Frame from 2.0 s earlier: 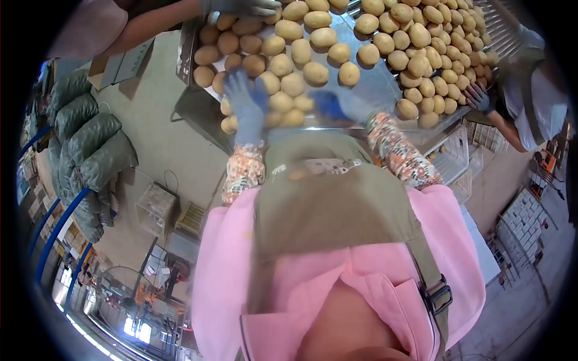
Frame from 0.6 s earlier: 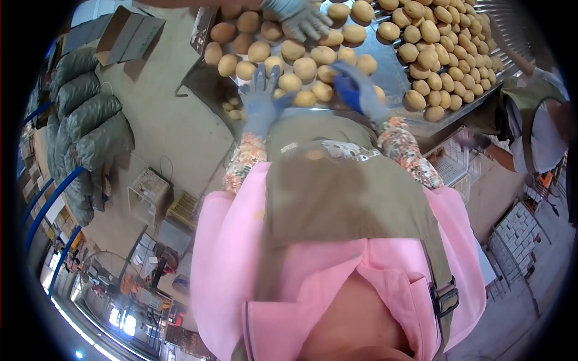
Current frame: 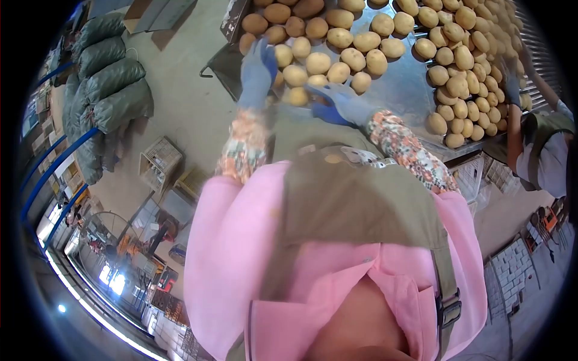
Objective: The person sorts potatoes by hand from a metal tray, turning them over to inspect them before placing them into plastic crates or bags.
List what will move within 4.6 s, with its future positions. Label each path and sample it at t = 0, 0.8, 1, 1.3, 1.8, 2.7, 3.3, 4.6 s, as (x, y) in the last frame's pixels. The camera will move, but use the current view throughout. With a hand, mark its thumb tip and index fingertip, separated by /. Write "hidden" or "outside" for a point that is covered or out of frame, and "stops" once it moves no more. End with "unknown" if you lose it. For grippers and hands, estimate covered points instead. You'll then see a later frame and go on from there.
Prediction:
oval yellow potato: hidden (288, 61) (293, 71) (312, 76) (376, 93) (410, 132) hidden hidden
left hand: (276, 50)/(265, 38) (283, 67)/(290, 46) (284, 69)/(294, 48) (312, 74)/(310, 55) (305, 92)/(296, 70) (333, 52)/(311, 24) (335, 56)/(336, 36) (365, 127)/(369, 90)
right hand: (321, 109)/(312, 90) (357, 102)/(349, 91) (332, 96)/(326, 75) (334, 93)/(334, 63) (377, 113)/(375, 73) (397, 135)/(410, 114) (379, 105)/(382, 89) (365, 91)/(354, 87)

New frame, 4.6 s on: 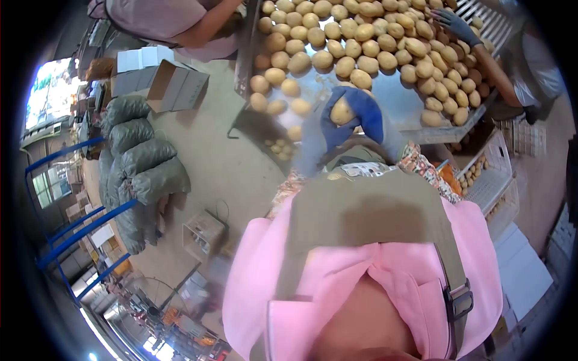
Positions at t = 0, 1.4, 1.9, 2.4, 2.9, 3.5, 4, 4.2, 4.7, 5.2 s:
yellow potato: (342, 111) (361, 108) hidden hidden hidden hidden hidden hidden hidden hidden
round yellow potato: hidden hidden hidden hidden hidden (313, 84) (359, 96) (368, 99) (416, 108) (411, 116)
left hand: (360, 123)/(349, 92) (346, 98)/(360, 107) (315, 137)/(306, 117) (271, 105)/(252, 102) (267, 81)/(265, 68) (320, 98)/(302, 74) (356, 112)/(348, 80) (366, 111)/(361, 85) (376, 115)/(363, 76) (365, 115)/(362, 98)
right hand: (350, 98)/(342, 99) (355, 117)/(349, 97) (377, 116)/(378, 104) (345, 98)/(341, 94) (362, 114)/(364, 102) (352, 96)/(348, 85) (364, 94)/(346, 82) (360, 112)/(359, 82) (429, 107)/(406, 93) (420, 113)/(412, 102)

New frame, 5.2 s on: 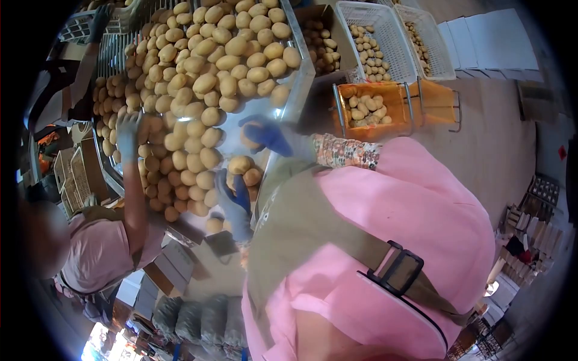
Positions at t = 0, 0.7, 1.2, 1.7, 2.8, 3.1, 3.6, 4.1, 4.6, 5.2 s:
round yellow potato: (252, 137) (250, 127) (237, 155) (412, 39) hidden hidden hidden hidden hidden hidden
left hand: (238, 177)/(224, 169) (238, 232)/(221, 237) (210, 162)/(192, 159) (222, 195)/(208, 193) (187, 179)/(169, 195) (230, 206)/(213, 206) (239, 189)/(219, 191) (228, 203)/(209, 209) (225, 200)/(209, 199) (254, 172)/(238, 163)
right hand: (250, 130)/(241, 126) (247, 144)/(239, 114) (244, 158)/(237, 149) (391, 46)/(379, 41) (241, 192)/(229, 186) (246, 147)/(232, 147) (240, 177)/(226, 173) (258, 137)/(248, 123) (251, 163)/(239, 155) (255, 151)/(239, 149)

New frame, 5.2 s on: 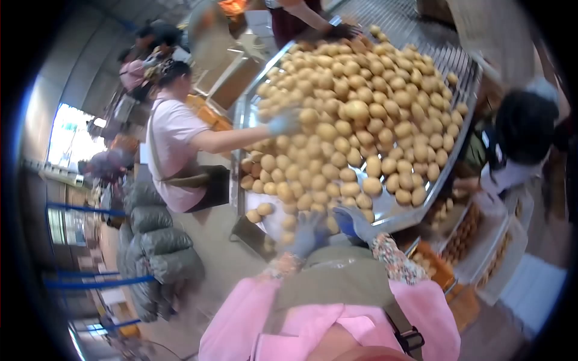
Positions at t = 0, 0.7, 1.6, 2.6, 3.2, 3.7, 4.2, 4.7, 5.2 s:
yellow potato: hidden hidden hidden hidden (355, 169) (428, 273) hidden hidden hidden
left hand: (321, 229)/(320, 214) (275, 234)/(262, 224) (279, 231)/(269, 220) (272, 232)/(258, 224) (274, 221)/(262, 212) (279, 221)/(269, 211) (299, 234)/(288, 216) (292, 237)/(282, 224) (269, 210)/(265, 202)
right hand: (338, 223)/(333, 211) (329, 211)/(320, 201) (321, 234)/(318, 223) (340, 192)/(343, 179) (351, 178)/(360, 161) (440, 276)/(435, 267) (394, 227)/(393, 219) (356, 202)/(358, 193) (317, 210)/(317, 201)

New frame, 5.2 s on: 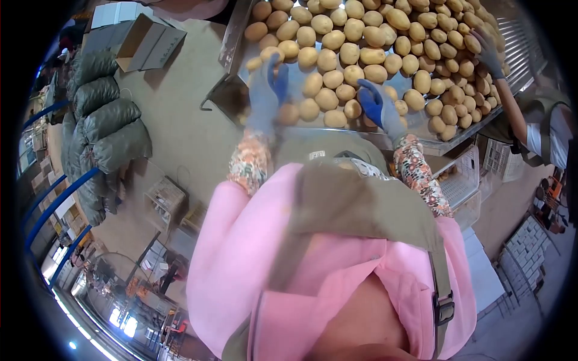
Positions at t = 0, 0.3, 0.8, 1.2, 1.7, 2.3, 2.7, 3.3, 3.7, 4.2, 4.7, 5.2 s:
oval yellow potato: hidden (261, 63) (261, 63) (274, 66) (340, 99) (344, 107) (347, 117) (355, 116) (354, 120) hidden hidden hidden
left hand: (289, 74)/(282, 62) (312, 81)/(306, 64) (267, 66)/(256, 54) (284, 68)/(274, 59) (321, 82)/(338, 90) (328, 92)/(349, 94) (342, 113)/(350, 107) (350, 136)/(348, 103) (345, 129)/(348, 102) (315, 122)/(317, 97) (287, 82)/(279, 60) (285, 112)/(260, 96)
right hand: (361, 96)/(359, 85) (362, 116)/(371, 95) (360, 115)/(369, 92) unknown

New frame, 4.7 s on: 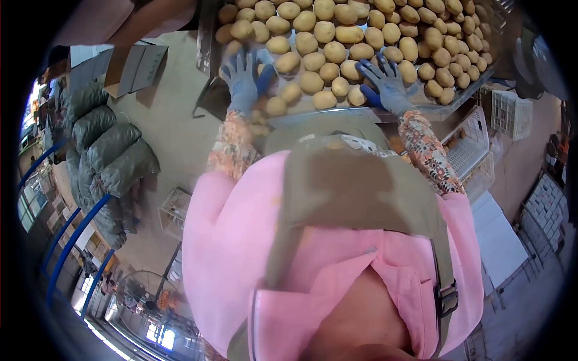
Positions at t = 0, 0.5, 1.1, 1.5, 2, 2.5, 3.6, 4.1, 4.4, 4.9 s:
left hand: (270, 74)/(257, 54) (273, 104)/(246, 93) (271, 91)/(246, 83) (264, 86)/(252, 78) (277, 97)/(255, 79) (300, 94)/(285, 70) (264, 94)/(238, 82) (279, 99)/(257, 84) (275, 100)/(255, 85) (245, 100)/(221, 92)
right hand: (363, 88)/(358, 66) (310, 103)/(300, 92) (316, 111)/(309, 97) (356, 101)/(353, 88) (354, 97)/(349, 81) (327, 101)/(319, 90) (336, 113)/(329, 104) (385, 92)/(381, 79) (328, 111)/(329, 99) (352, 102)/(347, 89)

